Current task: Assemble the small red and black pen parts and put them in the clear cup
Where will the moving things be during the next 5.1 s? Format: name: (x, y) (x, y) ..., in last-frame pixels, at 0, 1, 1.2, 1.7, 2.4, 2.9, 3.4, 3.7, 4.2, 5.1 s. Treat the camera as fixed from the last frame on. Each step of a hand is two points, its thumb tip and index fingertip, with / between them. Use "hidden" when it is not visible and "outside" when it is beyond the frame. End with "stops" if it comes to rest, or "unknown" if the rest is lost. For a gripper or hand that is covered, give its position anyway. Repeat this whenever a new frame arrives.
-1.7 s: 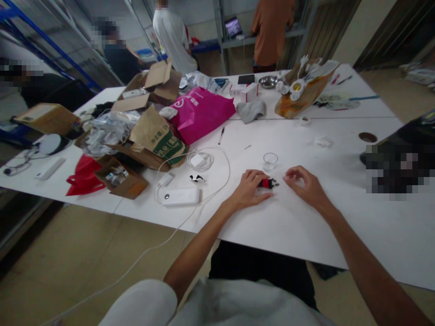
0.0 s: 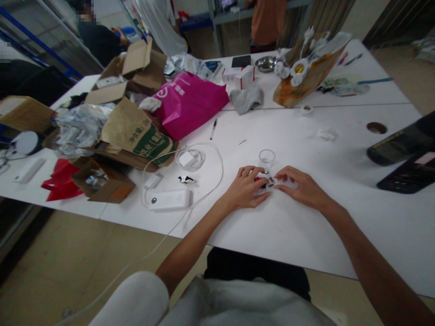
bunch of small metal pen tips: (273, 182) (278, 184) (285, 184) (295, 186) hidden hidden (294, 186) stops
left hand: (269, 195)/(269, 185) (274, 185)/(274, 184) (282, 185)/(283, 184) (291, 187)/(292, 185) (260, 197)/(258, 174) (254, 194)/(255, 176) (262, 213)/(262, 202) (263, 216)/(264, 207) (261, 214)/(261, 207) (260, 211)/(259, 206)
right hand: (275, 186)/(275, 180) (279, 185)/(280, 186) (287, 186)/(289, 186) (299, 188)/(300, 188) (269, 177)/(265, 173) (282, 174)/(279, 175) (306, 220)/(310, 212) (310, 216)/(308, 215) (291, 184)/(286, 185) (292, 190)/(288, 185)

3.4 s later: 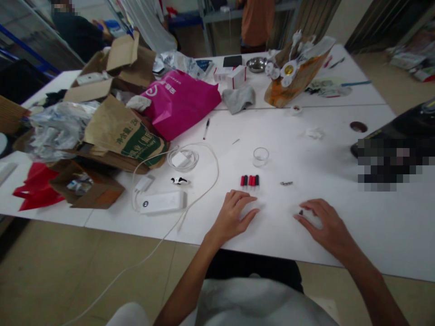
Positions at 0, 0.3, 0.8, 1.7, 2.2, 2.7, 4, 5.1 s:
left hand: (257, 211)/(257, 201) (258, 214)/(259, 205) (256, 212)/(256, 205) (256, 209)/(254, 205) (256, 209)/(256, 204) (256, 209)/(256, 204) (242, 184)/(237, 183) (241, 185)/(242, 176)
right hand: (299, 215)/(302, 208) (303, 212)/(301, 210) (285, 182)/(280, 183) (285, 187)/(281, 183) (286, 187)/(286, 181) (288, 187)/(288, 181) (314, 159)/(314, 166) (310, 163)/(311, 166)

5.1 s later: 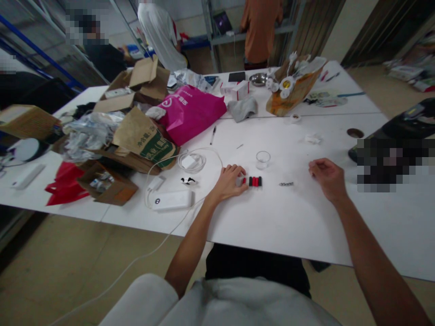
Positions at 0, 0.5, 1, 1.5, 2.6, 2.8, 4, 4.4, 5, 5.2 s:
red pen barrel: (244, 181) (240, 179) (240, 168) (246, 171) (260, 183) (260, 184) (263, 183) (264, 183) (264, 183) (268, 181)
small metal pen tip: hidden hidden (284, 179) (280, 182) (269, 184) (268, 184) (270, 184) (271, 183) (270, 185) (275, 183)
left hand: (245, 185)/(245, 177) (241, 183)/(243, 173) (241, 171)/(242, 168) (249, 173)/(248, 170) (260, 186)/(264, 183) (260, 187)/(265, 183) (258, 184)/(260, 181) (260, 186)/(262, 181) (260, 185)/(261, 183) (265, 194)/(262, 180)
right hand: (309, 164)/(310, 168) (279, 186)/(282, 185) (283, 179)/(283, 178) (280, 184)/(279, 180) (271, 188)/(267, 184) (271, 188)/(267, 185) (270, 187)/(268, 185) (271, 187)/(269, 187) (269, 188)/(269, 186) (273, 186)/(273, 185)

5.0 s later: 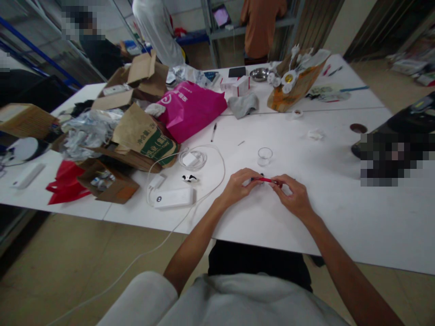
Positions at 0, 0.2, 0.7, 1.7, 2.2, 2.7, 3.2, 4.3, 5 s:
red pen barrel: (266, 179) (270, 178) (275, 172) (273, 173) (273, 174) (273, 174) (269, 177) (269, 180) (269, 182)
small metal pen tip: (273, 181) (278, 179) (282, 176) (280, 176) (279, 176) (279, 177) (276, 179) (275, 181) (276, 183)
left hand: (262, 182)/(263, 179) (267, 191)/(264, 176) (266, 192)/(264, 171) (260, 189)/(262, 174) (261, 190)/(262, 174) (261, 190)/(263, 173) (267, 180)/(264, 174) (265, 182)/(263, 177) (264, 183)/(265, 179)
right hand: (271, 184)/(271, 182) (275, 182)/(275, 181) (281, 179)/(281, 179) (280, 180)/(280, 179) (280, 179)/(280, 179) (279, 179)/(279, 178) (275, 182)/(275, 181) (276, 182)/(277, 188) (276, 181)/(279, 194)

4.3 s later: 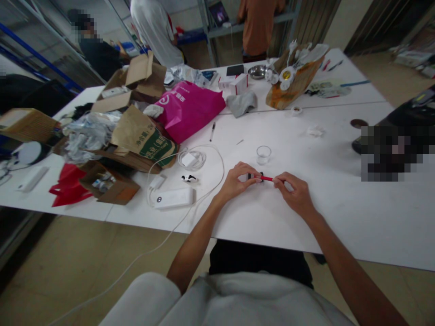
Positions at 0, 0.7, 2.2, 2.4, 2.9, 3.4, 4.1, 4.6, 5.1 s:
red pen barrel: (267, 178) (268, 180) (263, 153) stops
black pen barrel: (249, 177) (249, 177) (247, 179) (246, 179) (247, 182) (245, 168) (242, 158) (247, 160) (262, 174)
small metal pen tip: (274, 179) (275, 181) hidden hidden (263, 149) stops
small metal pen tip: hidden hidden hidden hidden hidden hidden (296, 167) (290, 169) (269, 177)
left hand: (264, 181)/(262, 176) (263, 182)/(263, 178) (251, 182)/(245, 182) (251, 183)/(245, 183) (250, 186)/(245, 184) (246, 170)/(244, 171) (241, 161)/(238, 159) (246, 164)/(243, 163) (259, 178)/(257, 174)
right hand: (275, 180)/(275, 186) (275, 179)/(278, 192) (267, 153)/(266, 152) (265, 154)/(265, 154) (279, 163)/(280, 159) (282, 178)/(284, 177) (299, 160)/(305, 160) (292, 165)/(296, 163) (271, 181)/(269, 177)

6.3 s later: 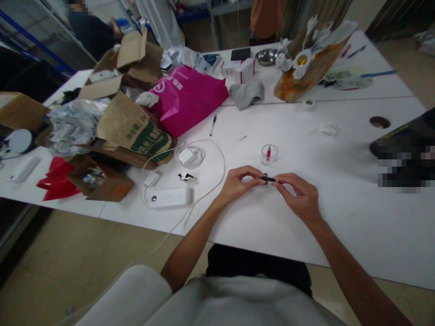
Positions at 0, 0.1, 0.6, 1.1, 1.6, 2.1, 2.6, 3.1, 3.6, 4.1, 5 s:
black pen barrel: (268, 178) (269, 179) (270, 179) (271, 179) (271, 179) (272, 178) (271, 179) (270, 178) (271, 180) (276, 172) (272, 152)
small metal pen tip: (276, 180) (276, 181) (277, 181) (279, 180) (279, 180) (281, 181) (279, 181) (278, 180) (278, 182) (286, 171) (276, 149)
right hand: (275, 185)/(274, 181) (275, 185)/(274, 181) (276, 185)/(275, 182) (278, 184)/(277, 182) (278, 184)/(277, 182) (276, 185)/(277, 177) (279, 184)/(278, 185) (279, 184)/(279, 184) (278, 186)/(277, 186) (287, 175)/(287, 172) (275, 148)/(280, 149)

